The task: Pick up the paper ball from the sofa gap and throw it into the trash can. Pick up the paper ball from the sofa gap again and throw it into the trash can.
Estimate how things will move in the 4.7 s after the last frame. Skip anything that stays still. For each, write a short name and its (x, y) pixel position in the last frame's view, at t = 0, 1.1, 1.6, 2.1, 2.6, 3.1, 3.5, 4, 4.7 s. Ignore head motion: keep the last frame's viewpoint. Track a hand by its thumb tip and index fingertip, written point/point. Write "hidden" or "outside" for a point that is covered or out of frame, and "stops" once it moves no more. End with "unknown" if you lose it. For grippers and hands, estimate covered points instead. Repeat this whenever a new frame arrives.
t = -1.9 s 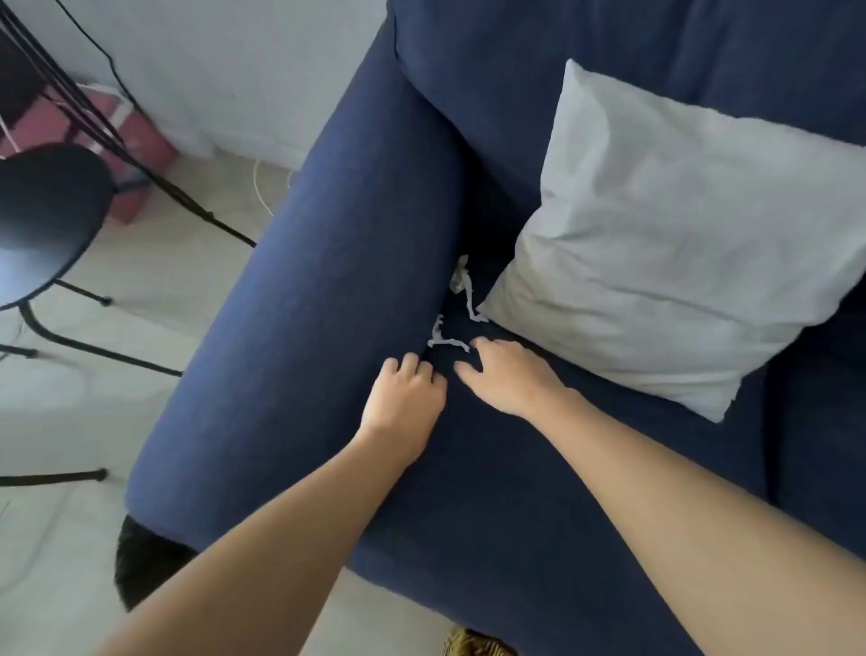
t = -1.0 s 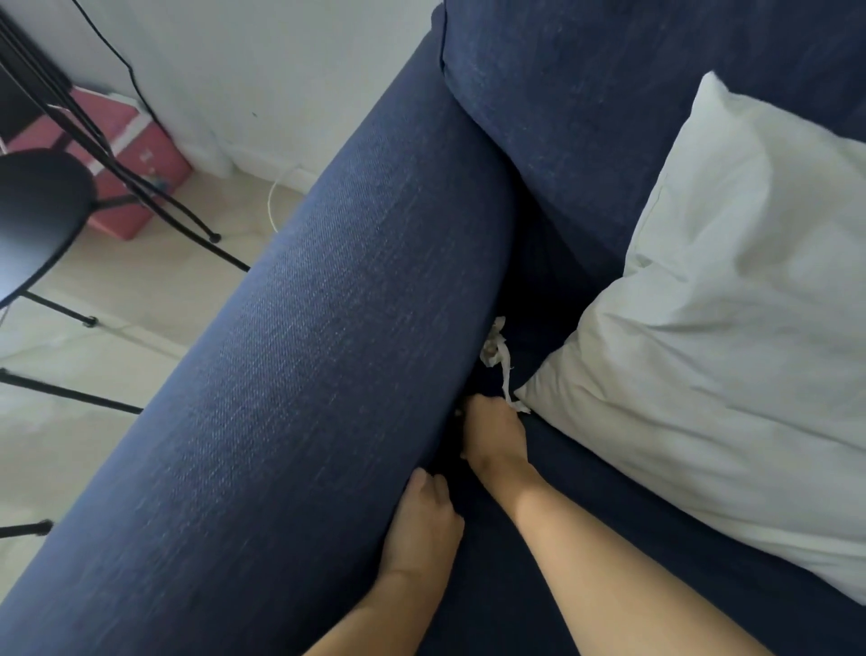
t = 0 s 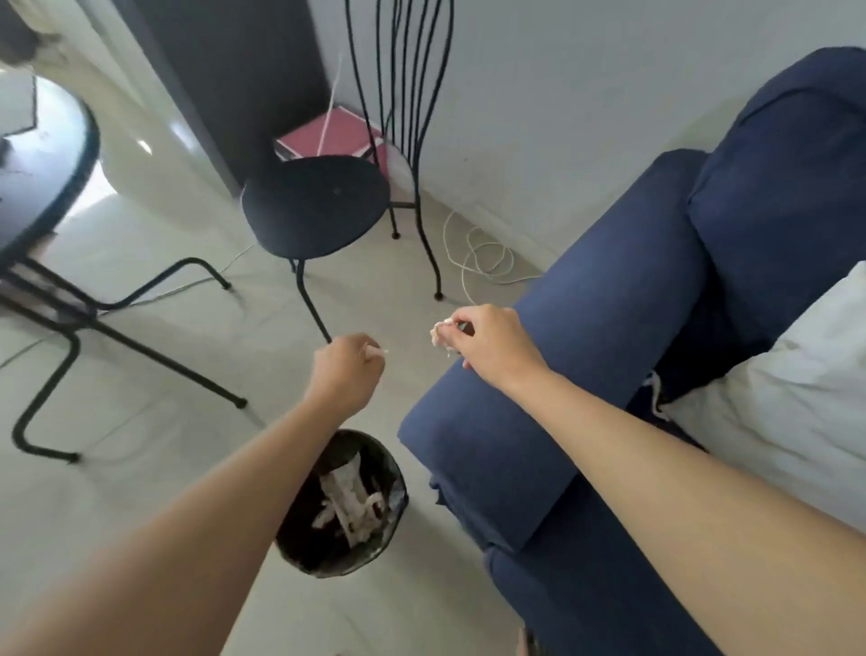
long twisted white paper: (655, 392) (655, 392) (655, 392) (655, 392) (653, 417) (671, 397) (688, 379) (513, 309) (313, 499)
left hand: (375, 353)/(383, 357) (254, 511)/(267, 459) (403, 380)/(389, 339) (669, 382)/(661, 344) (657, 390)/(663, 350) (646, 387)/(644, 375) (689, 352)/(692, 360) (512, 293)/(517, 293) (303, 497)/(298, 461)
right hand: (444, 323)/(450, 345) (350, 466)/(345, 446) (472, 350)/(462, 327) (716, 394)/(701, 379) (714, 389)/(705, 362) (714, 386)/(706, 361) (718, 376)/(707, 351) (652, 319)/(630, 298) (381, 393)/(372, 376)

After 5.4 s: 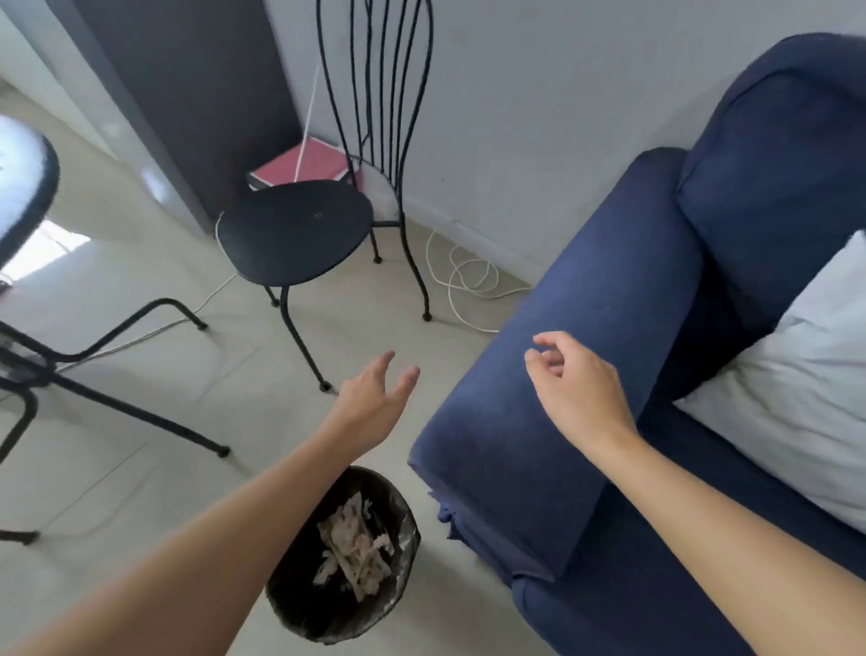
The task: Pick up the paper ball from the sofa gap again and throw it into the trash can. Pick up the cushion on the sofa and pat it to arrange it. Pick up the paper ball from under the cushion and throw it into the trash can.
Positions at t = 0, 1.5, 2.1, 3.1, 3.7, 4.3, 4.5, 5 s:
white square cushion: (805, 385) outside (794, 625) (742, 561) stops
crumpled white paper with pointed ends: hidden hidden (738, 391) (738, 391) (736, 395) (768, 387) (772, 376) (572, 302)
crumpled off-white paper: hidden hidden outside outside outside outside outside (725, 319)
left hand: (415, 365)/(392, 349) outside/(853, 349) outside/(751, 500) (812, 403)/(727, 372) (744, 384)/(725, 382) (763, 385)/(765, 390) (765, 371)/(766, 382) (560, 291)/(557, 315)
right hand: (533, 347)/(532, 335) outside outside outside outside outside outside (721, 319)/(712, 332)

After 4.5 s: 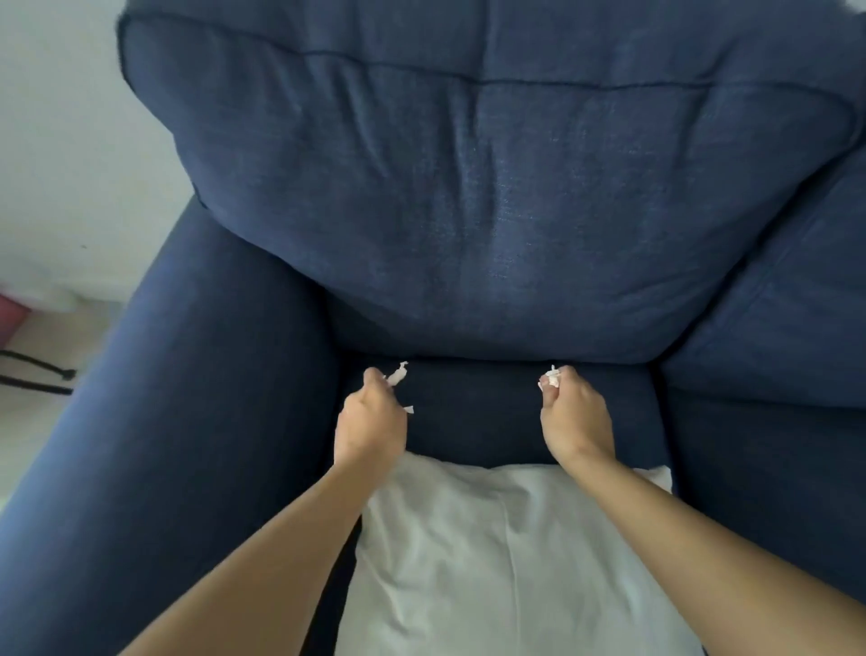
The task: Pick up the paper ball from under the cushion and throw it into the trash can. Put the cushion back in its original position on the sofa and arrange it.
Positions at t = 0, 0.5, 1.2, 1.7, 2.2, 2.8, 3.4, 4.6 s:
white square cushion: (507, 568) (507, 568) (507, 568) (507, 568) (507, 568) (507, 568) (506, 570) (502, 346)
crumpled white paper with pointed ends: (398, 381) outside outside outside hidden hidden hidden hidden
crumpled off-white paper: (552, 377) (157, 435) outside outside hidden hidden hidden hidden
left hand: (376, 388)/(384, 399) outside outside outside outside (138, 626)/(140, 532) (477, 531)/(389, 471) (398, 285)/(363, 238)
right hand: (553, 375)/(549, 386) (133, 447)/(147, 464) outside outside outside (372, 537)/(397, 496) (598, 545)/(661, 502) (650, 315)/(702, 260)

